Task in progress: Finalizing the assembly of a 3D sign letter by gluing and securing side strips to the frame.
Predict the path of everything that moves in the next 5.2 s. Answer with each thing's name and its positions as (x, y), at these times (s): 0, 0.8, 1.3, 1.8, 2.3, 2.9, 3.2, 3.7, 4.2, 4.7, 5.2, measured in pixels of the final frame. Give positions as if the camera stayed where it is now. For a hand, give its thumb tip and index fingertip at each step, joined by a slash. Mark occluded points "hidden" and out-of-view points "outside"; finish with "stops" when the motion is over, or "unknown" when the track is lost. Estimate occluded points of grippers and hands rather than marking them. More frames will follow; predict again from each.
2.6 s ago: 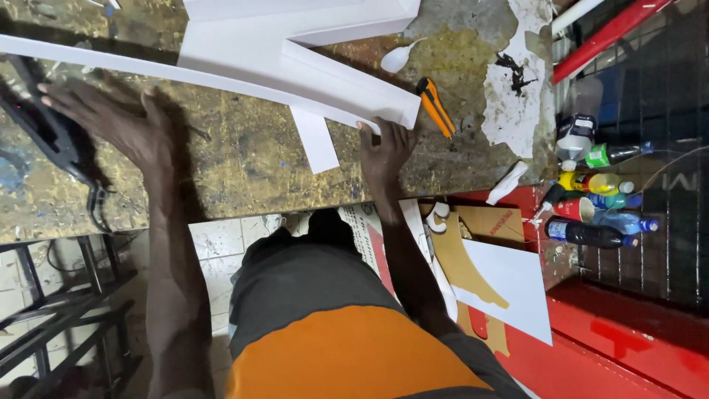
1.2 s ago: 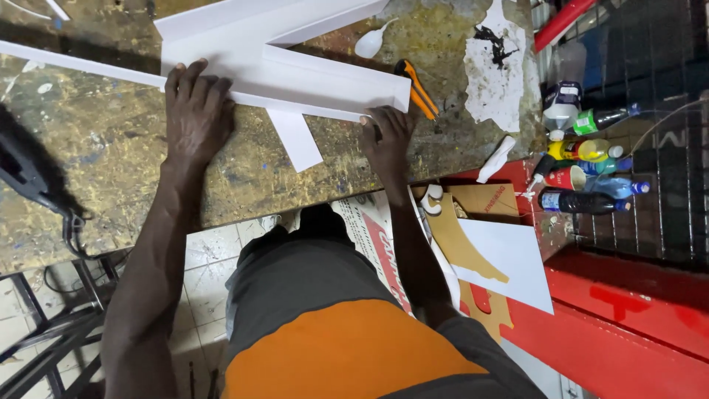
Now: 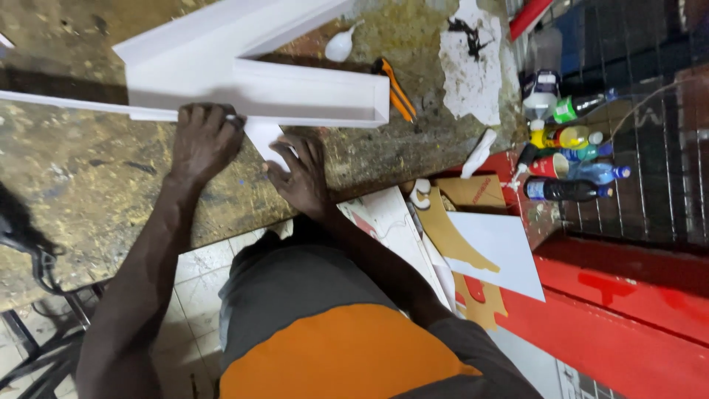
small white glue bottle: (339, 45) (339, 45) (339, 45) (339, 45) (348, 50) (344, 57) (322, 73) (289, 58) (280, 60) (293, 61) (283, 59)
long white side strip: (166, 113) (168, 112) (170, 113) (177, 116) (179, 124) (175, 117) stops
small white rectangular offcut: (268, 145) (285, 148) stops
left hand: (241, 132)/(233, 123) (245, 123)/(236, 120) (243, 123)/(238, 117) (252, 124)/(238, 121) (254, 136)/(239, 129) stops
right hand: (265, 163)/(270, 147) (318, 145)/(320, 131) (396, 99)/(398, 84) (382, 58)/(380, 32) (340, 57)/(340, 46) (336, 62)/(330, 39) (310, 83)/(315, 64) (276, 69)/(276, 56) (267, 76)/(265, 58) (279, 72)/(280, 63) (271, 74)/(270, 59)

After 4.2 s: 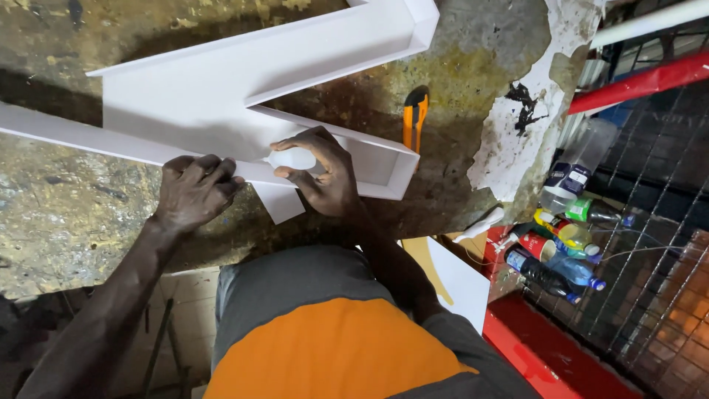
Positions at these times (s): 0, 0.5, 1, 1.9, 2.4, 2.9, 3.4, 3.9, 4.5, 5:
small white glue bottle: (294, 158) (309, 162) (298, 159) (338, 159) (315, 163) (299, 158) (390, 140) (377, 92) stops
long white side strip: (153, 152) (154, 153) (155, 153) (149, 154) (153, 154) (153, 157) (157, 153) (152, 146) (158, 158) (161, 164)
left hand: (236, 178)/(238, 180) (235, 175)/(236, 177) (235, 175)/(234, 179) (239, 180)/(227, 170) (237, 184)/(232, 183) (232, 183)/(232, 181) (242, 175)/(239, 176) (246, 172)/(237, 162) (247, 170)/(239, 174) (248, 169)/(241, 168)
right hand: (273, 172)/(277, 150) (290, 171)/(294, 154) (279, 170)/(283, 150) (324, 163)/(324, 151) (299, 169)/(298, 150) (279, 173)/(284, 144) (362, 146)/(374, 124) (355, 110)/(363, 99) (329, 184)/(326, 181) (294, 189)/(291, 192)

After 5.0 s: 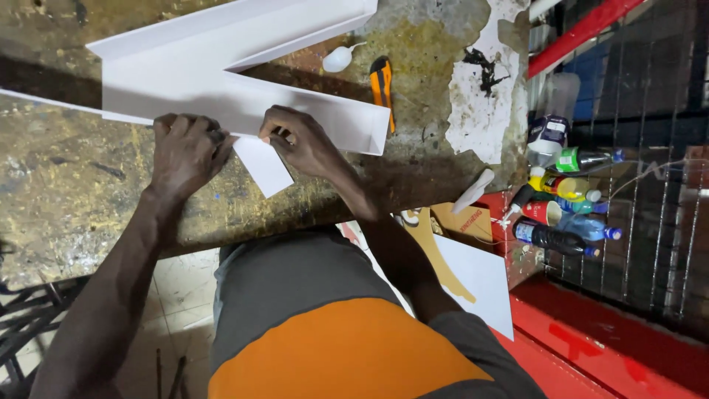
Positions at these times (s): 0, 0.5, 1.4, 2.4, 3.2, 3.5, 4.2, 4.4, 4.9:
long white side strip: (146, 121) (141, 120) (145, 119) (141, 123) (129, 119) (129, 118) (141, 116) (139, 115) (162, 123)
small white rectangular offcut: (264, 166) (264, 166) (254, 157) (255, 162) (255, 162) (255, 162) (247, 155) stops
left hand: (229, 137)/(223, 138) (226, 137)/(221, 137) (227, 135)/(220, 137) (217, 148)/(222, 136) (181, 138)/(185, 131) (179, 136)/(180, 133) (185, 143)/(188, 127) (183, 145)/(189, 123) (202, 138)/(204, 134)
right hand: (269, 137)/(265, 136) (263, 135)/(254, 119) (255, 184)/(255, 169) (256, 145)/(252, 145) (247, 139)/(243, 144) (244, 136)/(238, 138) (234, 178)/(249, 171) (237, 175)/(241, 169) (237, 178)/(240, 174)

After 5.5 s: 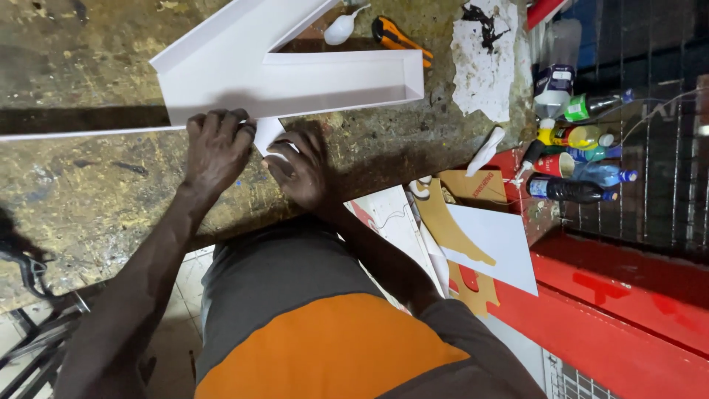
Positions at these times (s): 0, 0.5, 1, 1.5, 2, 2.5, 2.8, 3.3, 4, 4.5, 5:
small white glue bottle: (339, 29) (339, 29) (339, 29) (340, 32) (370, 21) (268, 60) (259, 62) (250, 65) (257, 73) (290, 47) (277, 67)
long white side strip: (203, 126) (206, 127) (208, 129) (214, 126) (212, 125) (214, 139) (209, 130) stops
small white rectangular offcut: (270, 137) (281, 147) stops
left hand: (248, 128)/(248, 130) (251, 119)/(252, 125) (244, 137)/(249, 122) (247, 128)/(242, 128) (244, 119)/(242, 130) (251, 147)/(251, 141) (249, 139)/(250, 132) (245, 130)/(246, 128) (253, 140)/(249, 132) (249, 138)/(246, 133) (249, 132)/(246, 127)
right hand: (266, 161)/(268, 154) (303, 136)/(301, 136) (353, 38)/outside (347, 40)/(345, 19) (370, 30)/outside (255, 80)/(253, 54) (247, 77)/(244, 53) (237, 78)/(231, 54) (242, 87)/(239, 61) (272, 61)/(273, 41) (266, 80)/(260, 58)

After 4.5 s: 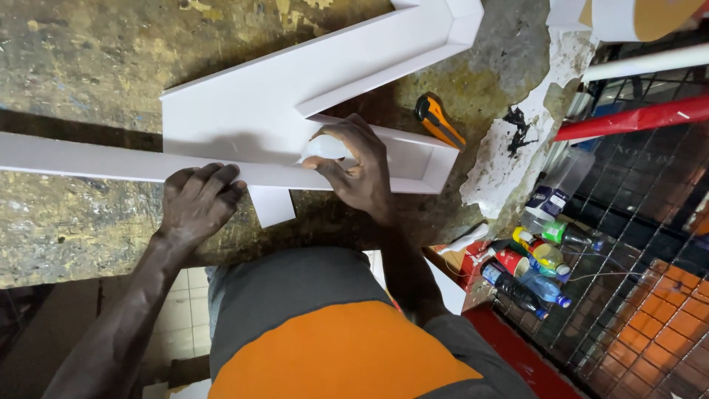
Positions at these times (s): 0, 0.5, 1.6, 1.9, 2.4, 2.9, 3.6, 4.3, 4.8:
small white glue bottle: (327, 149) (304, 158) (317, 151) (253, 132) (260, 121) (273, 150) stops
long white side strip: (196, 170) (196, 169) (197, 169) (207, 162) (208, 157) (208, 166) (179, 162) (168, 168) (168, 168)
white 3D sign letter frame: (275, 111) (275, 111) (275, 111) (275, 111) (275, 111) (275, 111) (293, 117) (291, 115) (301, 108)
small white rectangular offcut: (273, 204) (273, 204) (273, 204) (273, 204) (273, 204) (273, 204) (264, 189) (261, 195) (227, 208)
left hand: (242, 188)/(240, 184) (244, 185)/(242, 180) (241, 185)/(243, 181) (248, 172)/(248, 173) (244, 170)/(248, 161) (253, 179)/(253, 173) (183, 166)/(179, 151) (190, 120)/(196, 80) (198, 101)/(214, 69)
right hand: (301, 164)/(310, 138) (286, 172)/(289, 146) (297, 157)/(304, 120) (237, 132)/(256, 117) (258, 125)/(263, 97) (290, 208)/(294, 207) (256, 222)/(265, 210) (253, 222)/(261, 214) (218, 229)/(230, 225)

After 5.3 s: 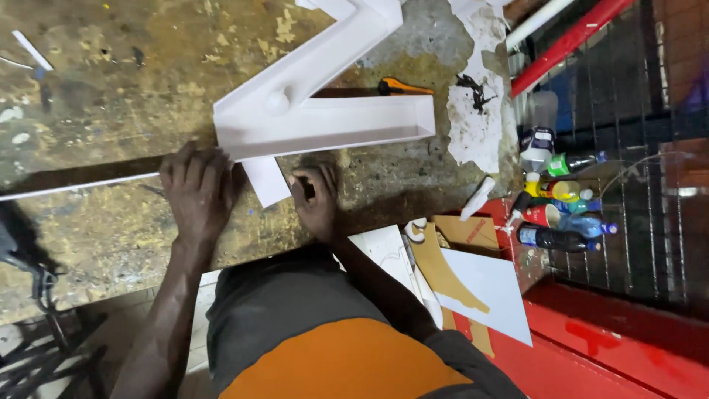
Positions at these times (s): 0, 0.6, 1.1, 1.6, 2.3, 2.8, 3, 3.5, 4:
long white side strip: (222, 163) (227, 161) (227, 161) (229, 161) (230, 161) (232, 162) (234, 162) (230, 163) (237, 163)
right hand: (291, 179)/(292, 176) (291, 179)/(290, 175) (289, 180)/(288, 176) (275, 177)/(268, 165) (278, 177)/(276, 176) (280, 172)/(282, 172) (308, 168)/(295, 180) (307, 137)/(315, 106) (275, 119)/(277, 104)

